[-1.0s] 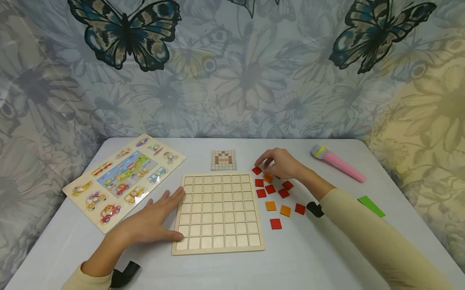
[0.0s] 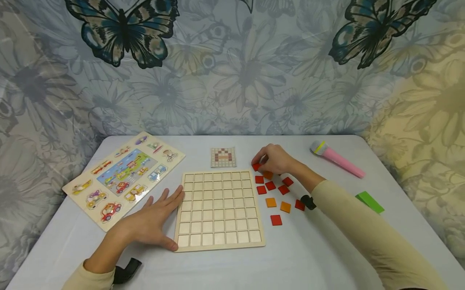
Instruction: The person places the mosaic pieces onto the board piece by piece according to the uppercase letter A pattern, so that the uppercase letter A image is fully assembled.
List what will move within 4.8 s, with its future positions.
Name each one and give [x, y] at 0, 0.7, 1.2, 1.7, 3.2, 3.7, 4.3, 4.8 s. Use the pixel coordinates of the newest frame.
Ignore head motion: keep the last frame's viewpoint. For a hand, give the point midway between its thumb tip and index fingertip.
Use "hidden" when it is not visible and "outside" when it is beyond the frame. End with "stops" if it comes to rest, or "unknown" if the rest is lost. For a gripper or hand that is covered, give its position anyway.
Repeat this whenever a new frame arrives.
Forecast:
red square mosaic tile: [256, 166] [248, 167] [238, 169] [225, 173] [218, 176] stops
right hand: [262, 167] [253, 168] [243, 170] [231, 175] [225, 177] [225, 177] [236, 168] [264, 163]

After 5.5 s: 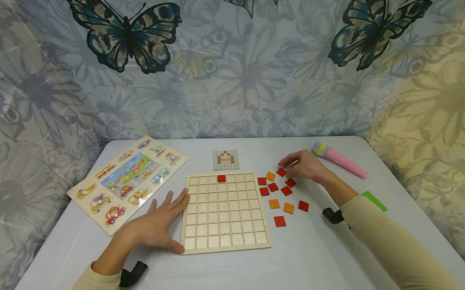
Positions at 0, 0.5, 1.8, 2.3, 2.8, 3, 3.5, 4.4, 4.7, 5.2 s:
red square mosaic tile: [281, 172] [281, 172] [279, 171] [275, 171] [266, 173] [262, 174] [254, 178] [242, 181] [238, 183] [234, 185]
right hand: [289, 169] [287, 172] [286, 172] [281, 172] [272, 175] [269, 176] [261, 179] [249, 183] [244, 185] [241, 186]

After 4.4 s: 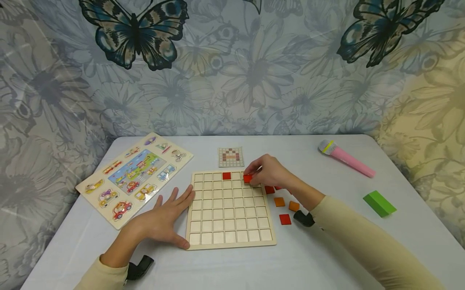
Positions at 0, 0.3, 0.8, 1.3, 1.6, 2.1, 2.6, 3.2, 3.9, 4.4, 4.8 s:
red square mosaic tile: [248, 179] [243, 181] [239, 182] stops
right hand: [254, 180] [250, 183] [246, 183] [245, 185] [244, 186] [243, 186] [244, 186] [248, 183] [266, 176] [275, 178] [274, 179]

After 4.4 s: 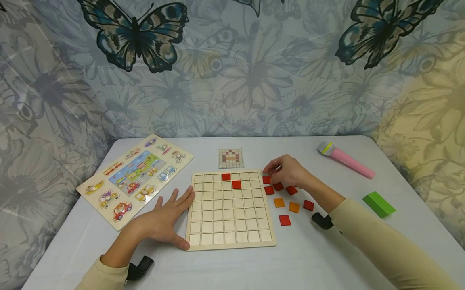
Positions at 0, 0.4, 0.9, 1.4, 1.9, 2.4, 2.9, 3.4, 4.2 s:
red square mosaic tile: [267, 180] [267, 179] [267, 179] [266, 178] [268, 176] [266, 176] [261, 176] [252, 177] [235, 182]
right hand: [275, 179] [274, 180] [273, 181] [274, 180] [275, 177] [274, 176] [268, 177] [258, 179] [244, 183]

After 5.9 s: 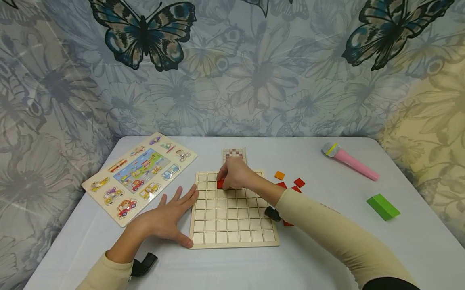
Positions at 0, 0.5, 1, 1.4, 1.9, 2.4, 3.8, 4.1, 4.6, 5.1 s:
right hand: [227, 187] [227, 187] [230, 185] [239, 181] [254, 179] [271, 177] [289, 187] stops

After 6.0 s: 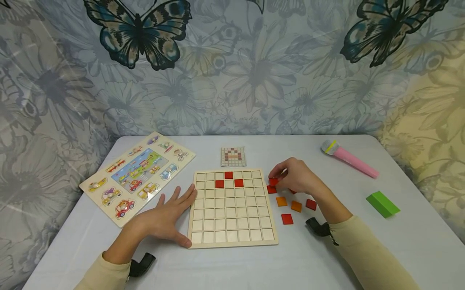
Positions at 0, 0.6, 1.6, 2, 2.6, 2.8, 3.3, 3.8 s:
red square mosaic tile: [273, 181] [263, 186] [250, 190] stops
right hand: [281, 184] [271, 187] [257, 192] [255, 193] [256, 194] [255, 194] [256, 194] [263, 190]

